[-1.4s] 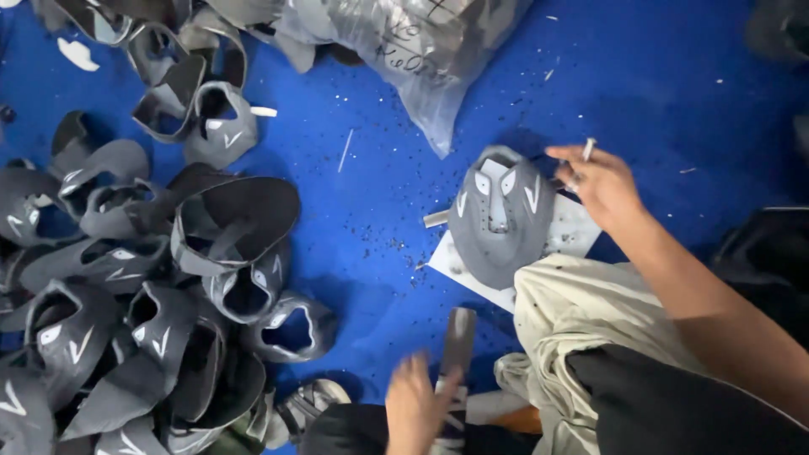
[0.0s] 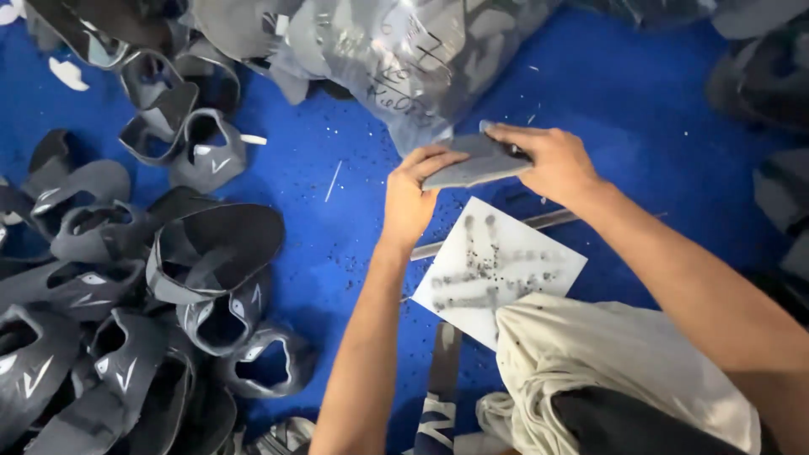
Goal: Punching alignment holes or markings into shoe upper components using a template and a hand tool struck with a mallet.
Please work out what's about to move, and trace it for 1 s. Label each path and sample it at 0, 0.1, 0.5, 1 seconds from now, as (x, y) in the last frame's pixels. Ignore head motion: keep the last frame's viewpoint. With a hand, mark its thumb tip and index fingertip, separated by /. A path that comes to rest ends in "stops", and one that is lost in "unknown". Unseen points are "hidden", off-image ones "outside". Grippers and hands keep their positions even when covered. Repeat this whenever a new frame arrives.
gray shoe upper with white logos: (477, 162) (480, 187) (479, 249) (485, 245)
small metal hole punch: (490, 128) (497, 148) (496, 189) (494, 235)
flat metal striking bar with wrapped handle: (441, 392) (441, 392) (441, 392) (448, 366)
left hand: (453, 178)/(463, 155) (443, 210)/(463, 185) (486, 332)/(489, 296) (461, 428)/(426, 393)
right hand: (517, 164)/(489, 127) (526, 186)/(489, 154) (537, 301)/(508, 271) (487, 241)/(484, 244)

